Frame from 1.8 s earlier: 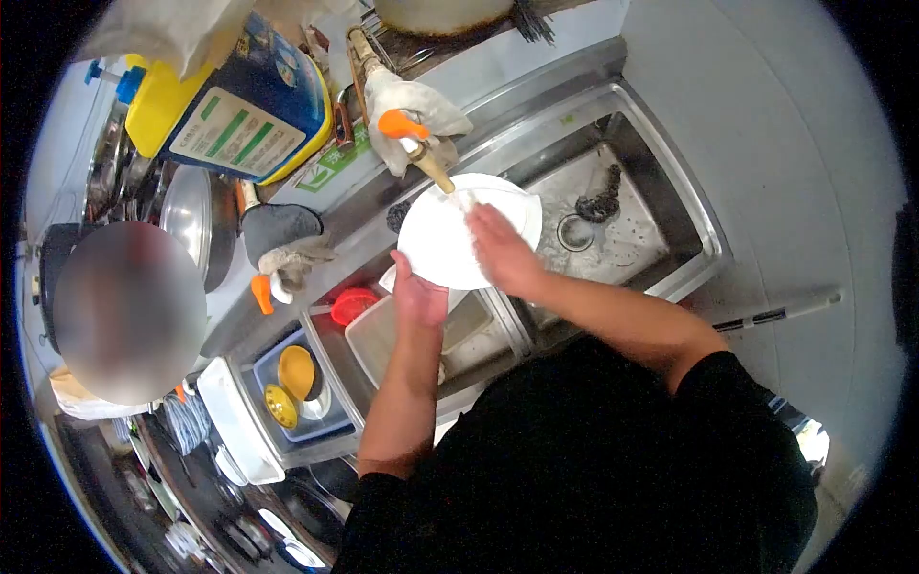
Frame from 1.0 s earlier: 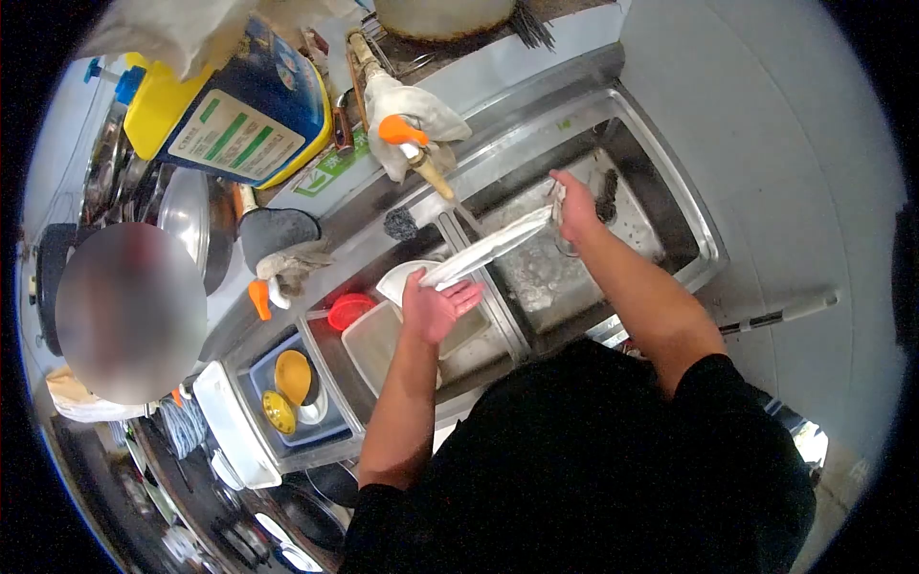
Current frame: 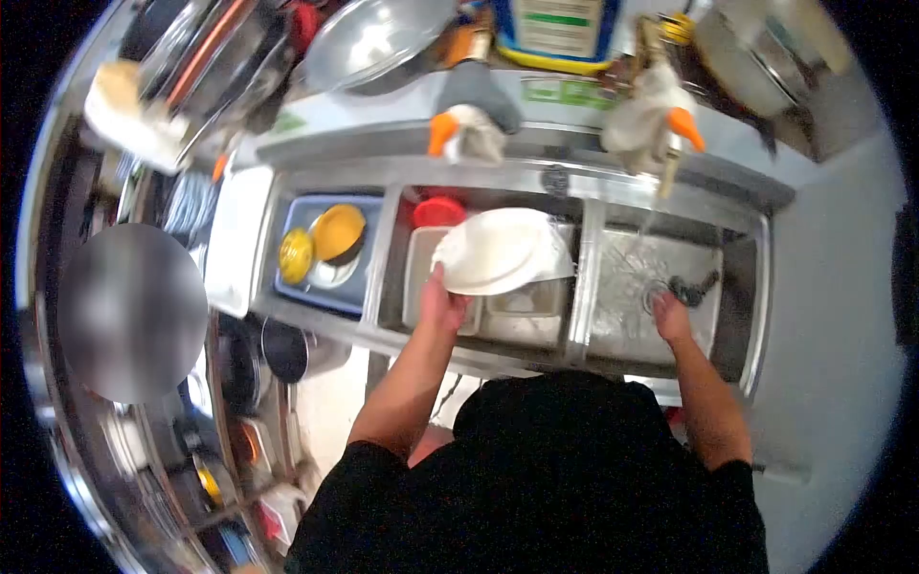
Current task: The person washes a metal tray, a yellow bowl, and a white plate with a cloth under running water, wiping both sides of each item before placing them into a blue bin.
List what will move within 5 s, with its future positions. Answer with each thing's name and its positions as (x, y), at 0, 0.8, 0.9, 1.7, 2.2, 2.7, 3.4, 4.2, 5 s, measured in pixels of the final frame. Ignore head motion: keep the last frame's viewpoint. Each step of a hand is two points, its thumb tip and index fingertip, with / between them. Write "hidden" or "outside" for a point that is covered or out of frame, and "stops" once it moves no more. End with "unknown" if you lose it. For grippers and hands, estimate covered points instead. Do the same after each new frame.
white oval plate: (494, 251) (359, 272) (359, 272) (359, 272) (359, 272) (359, 272) hidden hidden hidden
white fan-shaped plate: (554, 258) (554, 258) (554, 258) (509, 228) (498, 197) (731, 265) (793, 274) (823, 263) (798, 277)
small off-white dishcloth: (656, 294) (649, 350) (653, 353) (656, 352) (630, 313) (588, 257) (663, 212) (611, 251) (644, 263)
left hand: (440, 264)/(453, 257) (413, 282)/(420, 283) (452, 278)/(459, 281) (498, 247)/(497, 243) (476, 248)/(471, 247) (572, 296)/(583, 261) (614, 294)/(623, 263) (604, 259)/(620, 244) (595, 277)/(604, 254)
right hand: (656, 303)/(657, 299) (648, 340)/(652, 338) (653, 343)/(659, 340) (654, 349)/(661, 347) (644, 338)/(652, 333) (589, 275)/(599, 236) (653, 214)/(669, 203) (607, 268)/(613, 231) (636, 279)/(645, 253)

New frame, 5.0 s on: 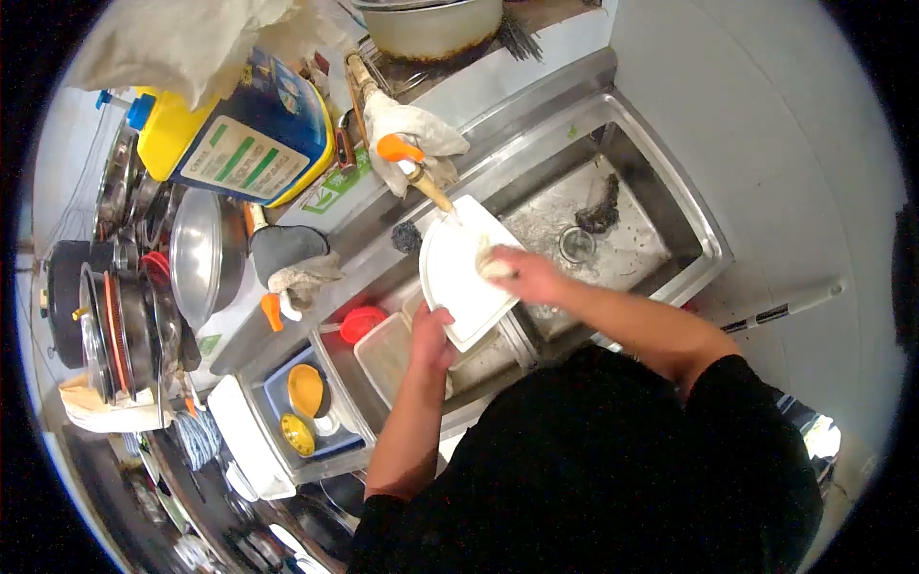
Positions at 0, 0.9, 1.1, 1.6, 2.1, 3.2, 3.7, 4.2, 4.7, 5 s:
white fan-shaped plate: (465, 273) (475, 268) (498, 265) (508, 254) (497, 224) (465, 241) (469, 243) (513, 270) (500, 251) (453, 308)
small off-white dishcloth: (492, 264) (544, 234) (533, 236) (500, 241) (460, 248) (505, 282) (500, 185) (533, 265) (547, 278) (509, 310)
left hand: (451, 318)/(453, 288) (443, 317)/(450, 289) (452, 312)/(462, 285) (551, 295)/(545, 264) (418, 234)/(456, 221) (399, 254)/(436, 234) (400, 256)/(436, 233) (511, 280)/(507, 274) (483, 320)/(490, 310) (452, 340)/(460, 331)
right hand: (494, 284)/(489, 254) (527, 230)/(538, 233) (533, 235)/(522, 242) (542, 244)/(539, 249) (464, 264)/(459, 238) (515, 297)/(497, 274) (493, 189)/(503, 183) (526, 231)/(518, 241) (538, 266)/(529, 247) (492, 287)/(491, 284)

